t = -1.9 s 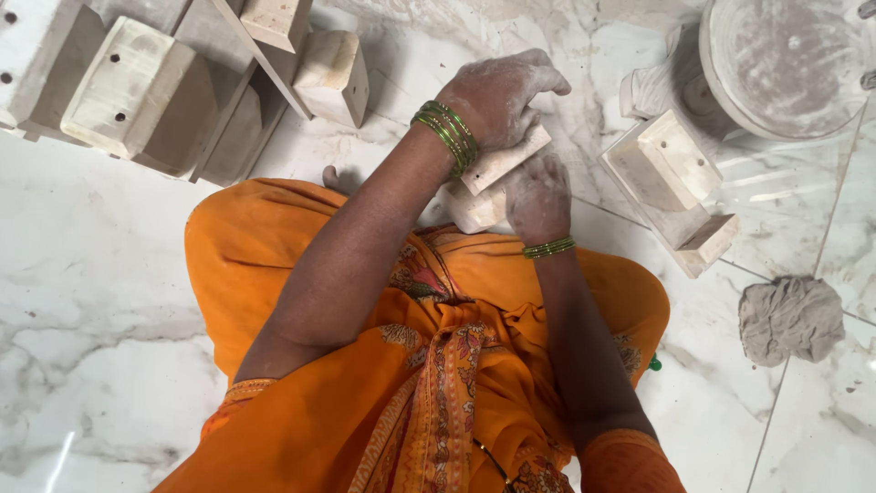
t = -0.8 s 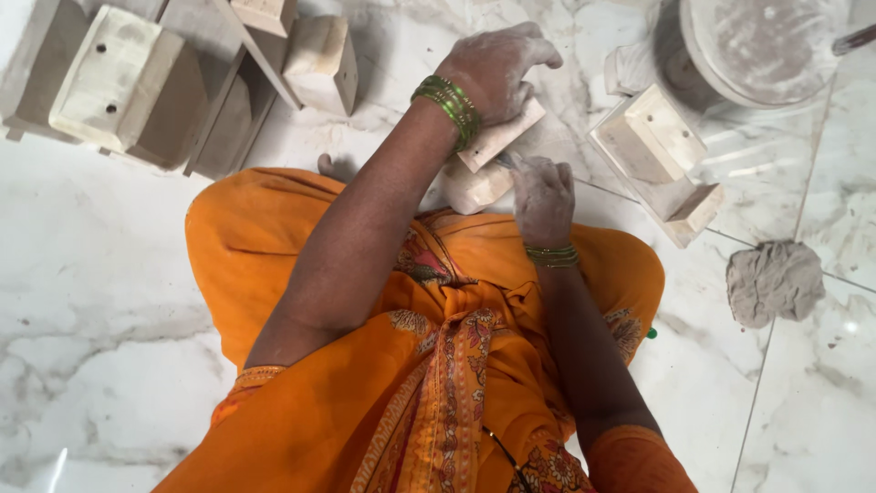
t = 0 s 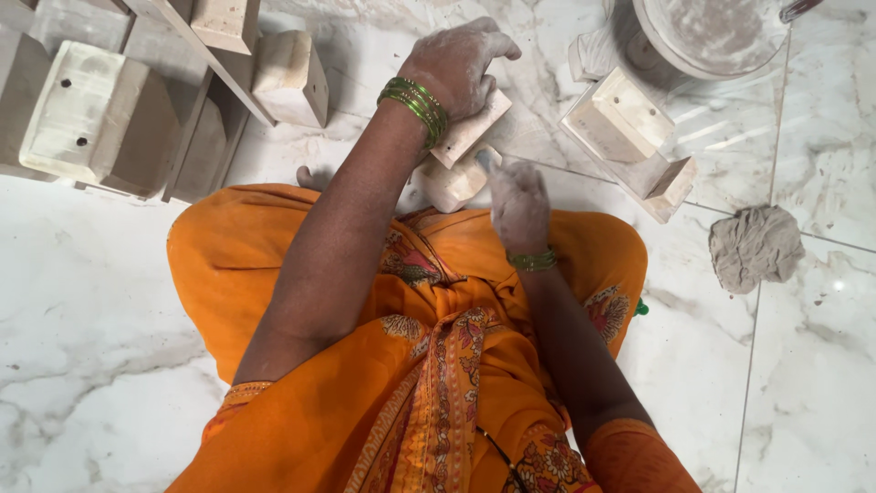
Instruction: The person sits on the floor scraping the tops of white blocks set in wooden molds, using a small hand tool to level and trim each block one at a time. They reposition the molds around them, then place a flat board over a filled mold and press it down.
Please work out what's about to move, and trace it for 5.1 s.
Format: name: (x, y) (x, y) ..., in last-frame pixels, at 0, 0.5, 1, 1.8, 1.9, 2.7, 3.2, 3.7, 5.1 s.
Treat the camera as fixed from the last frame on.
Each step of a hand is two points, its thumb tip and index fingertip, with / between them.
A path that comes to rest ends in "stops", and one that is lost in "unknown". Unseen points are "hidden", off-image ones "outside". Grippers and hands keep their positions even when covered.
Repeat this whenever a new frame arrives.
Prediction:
pale wooden bracket with beveled block: (456, 153) (460, 155) (459, 155) (461, 151) (461, 151) (460, 137) (431, 136) (418, 121) (423, 127)
small gray folded sandpaper: (485, 160) (455, 188) (482, 171) (525, 147) (530, 144) (484, 145) (456, 161) (435, 179) (431, 199)
left hand: (487, 79)/(510, 55) (488, 80)/(512, 57) (487, 79)/(512, 57) (487, 81)/(516, 47) (493, 81)/(520, 33) (474, 130)/(433, 46) (459, 64)/(431, 19) (451, 46)/(418, 9) (453, 67)/(423, 25)
right hand: (489, 187)/(487, 168) (492, 195)/(471, 173) (498, 189)/(491, 176) (517, 172)/(526, 163) (534, 163)/(537, 158) (490, 154)/(491, 158) (458, 165)/(456, 165) (441, 179)/(437, 191) (443, 201)/(442, 206)

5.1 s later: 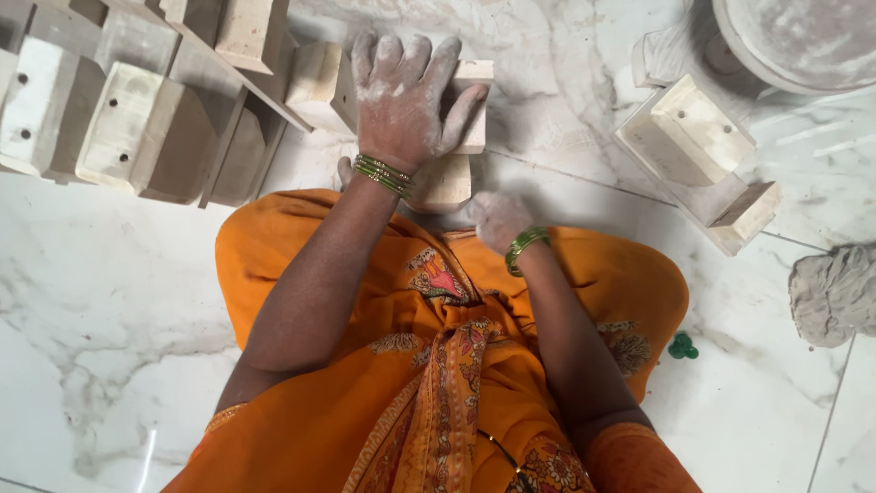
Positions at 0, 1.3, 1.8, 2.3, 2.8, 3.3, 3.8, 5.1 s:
pale wooden bracket with beveled block: (443, 148) (444, 146) (444, 147) (441, 147) (441, 148) (440, 148) (444, 128) (411, 162)
small gray folded sandpaper: (465, 208) hidden hidden hidden hidden (474, 172) (533, 140) (513, 143)
left hand: (479, 85)/(449, 40) (474, 87)/(444, 41) (475, 90)/(444, 42) (474, 85)/(443, 40) (475, 83)/(443, 37) (475, 84)/(443, 39) (457, 30)/(416, 59) (328, 122)/(288, 111)
right hand: (477, 212)/(477, 215) (468, 193)/(479, 175) (476, 176)/(473, 171) (472, 193)/(478, 191) (478, 193)/(484, 198) (475, 187)/(478, 183) (530, 144)/(528, 148) (518, 164)/(519, 149)

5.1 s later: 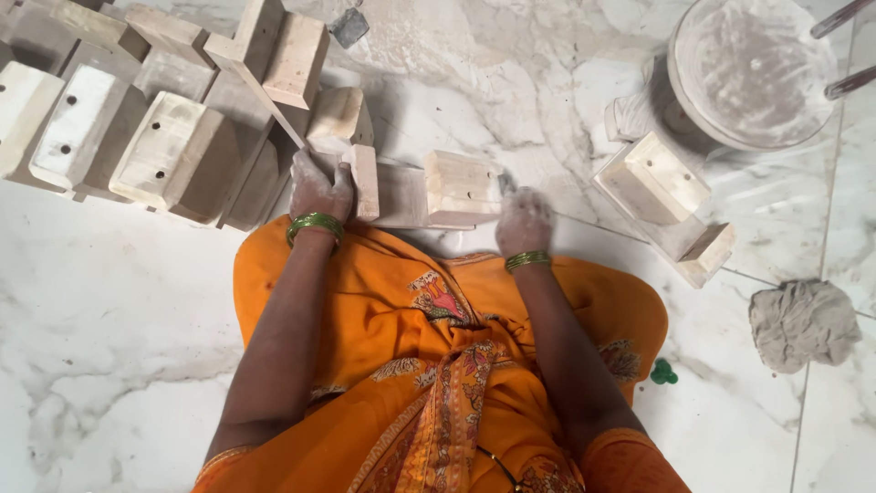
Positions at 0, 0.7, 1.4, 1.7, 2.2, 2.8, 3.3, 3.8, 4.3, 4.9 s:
small gray folded sandpaper: (505, 183) (461, 181) (500, 172) (455, 189) (466, 200) (556, 204) (560, 215) (557, 226) (551, 213) (534, 223)
left hand: (345, 156)/(308, 145) (376, 170)/(307, 162) (379, 176)/(313, 167) (381, 176)/(316, 167) (387, 179)/(325, 157) (392, 199)/(359, 143) (388, 240)/(353, 171) (376, 244)/(348, 175) (426, 242)/(427, 198) (431, 216)/(442, 186)
right hand: (510, 203)/(510, 189) (462, 205)/(464, 181) (502, 189)/(495, 176) (468, 208)/(464, 192) (478, 215)/(476, 211) (580, 209)/(565, 198) (573, 218)/(567, 203) (574, 213)/(560, 204) (569, 212)/(562, 202) (541, 221)/(546, 207)

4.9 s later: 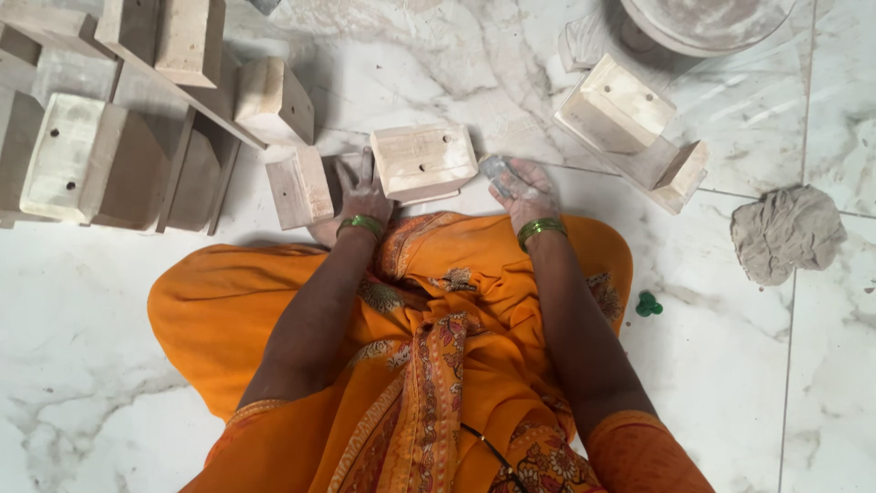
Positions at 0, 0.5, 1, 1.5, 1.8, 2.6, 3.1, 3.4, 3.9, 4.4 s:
pale wooden bracket with beveled block: (376, 174) (379, 151) (448, 189) (442, 184) stops
small gray folded sandpaper: (498, 174) (538, 161) (544, 155) (518, 138) (455, 147) (481, 160) (460, 156) (506, 177) (507, 190) (493, 192)
left hand: (389, 184)/(396, 150) (387, 179)/(392, 160) (429, 221)/(437, 213) (457, 220)/(432, 200) (457, 214)/(433, 203) (464, 213)/(437, 202) (463, 212)/(438, 201) (463, 213)/(438, 201) (462, 215)/(434, 205) (457, 216)/(431, 206)
right hand: (504, 170)/(509, 155) (543, 163)/(548, 152) (541, 146)/(544, 138) (519, 143)/(525, 147) (462, 162)/(464, 161) (492, 167)/(495, 166) (477, 160)/(481, 158) (514, 180)/(523, 189) (521, 195)/(517, 193) (507, 195)/(503, 197)

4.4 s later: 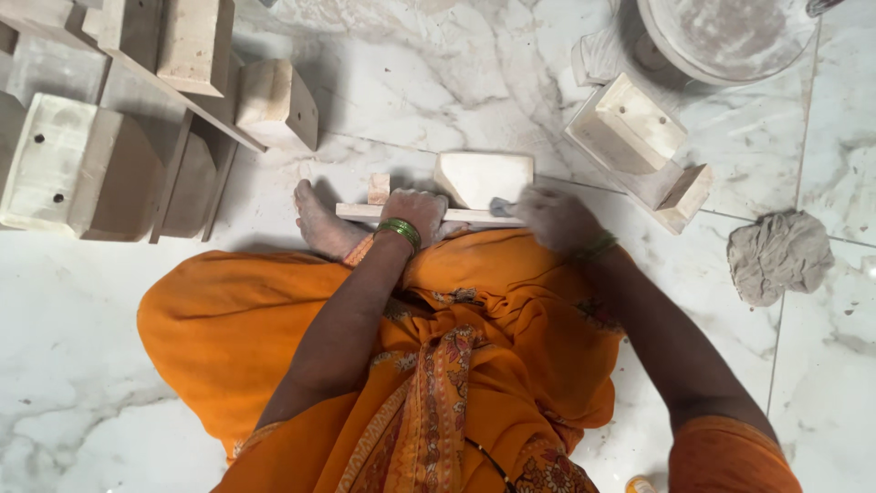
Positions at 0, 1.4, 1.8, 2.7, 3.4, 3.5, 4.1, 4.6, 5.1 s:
small gray folded sandpaper: (501, 207) (543, 172) (535, 167) (524, 172) (526, 181) (526, 180) (527, 185) (523, 201) (528, 181)
right hand: (515, 212)/(511, 212) (539, 164)/(550, 177) (525, 176)/(527, 168) (524, 176)/(523, 181) (525, 182)/(522, 182) (526, 180)/(522, 174) (527, 188)/(522, 189) (525, 214)/(524, 213) (525, 181)/(518, 176)

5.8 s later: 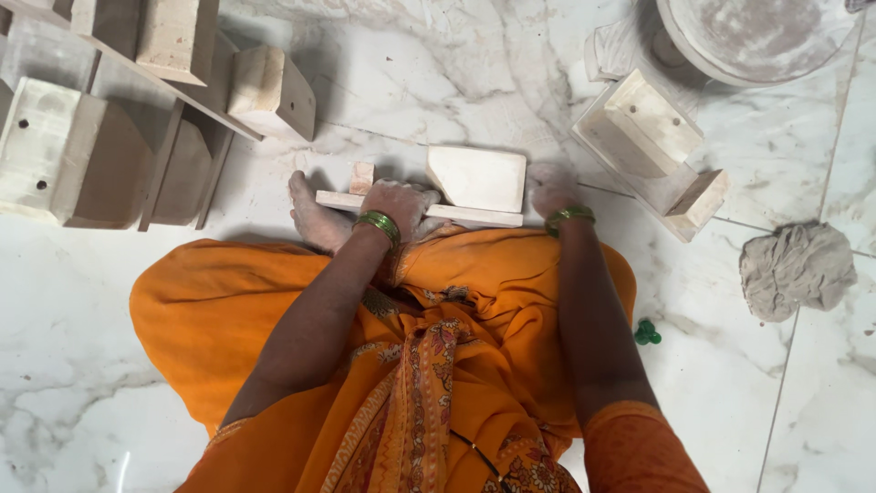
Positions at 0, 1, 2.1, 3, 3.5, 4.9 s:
small gray folded sandpaper: (534, 178) (529, 195) (536, 174) (528, 184) (532, 171) (533, 169)
right hand: (533, 179)/(523, 173) (528, 218)/(528, 212) (533, 175)/(532, 182) (533, 192)/(526, 193) (535, 174)/(530, 168) (529, 173)/(528, 170)

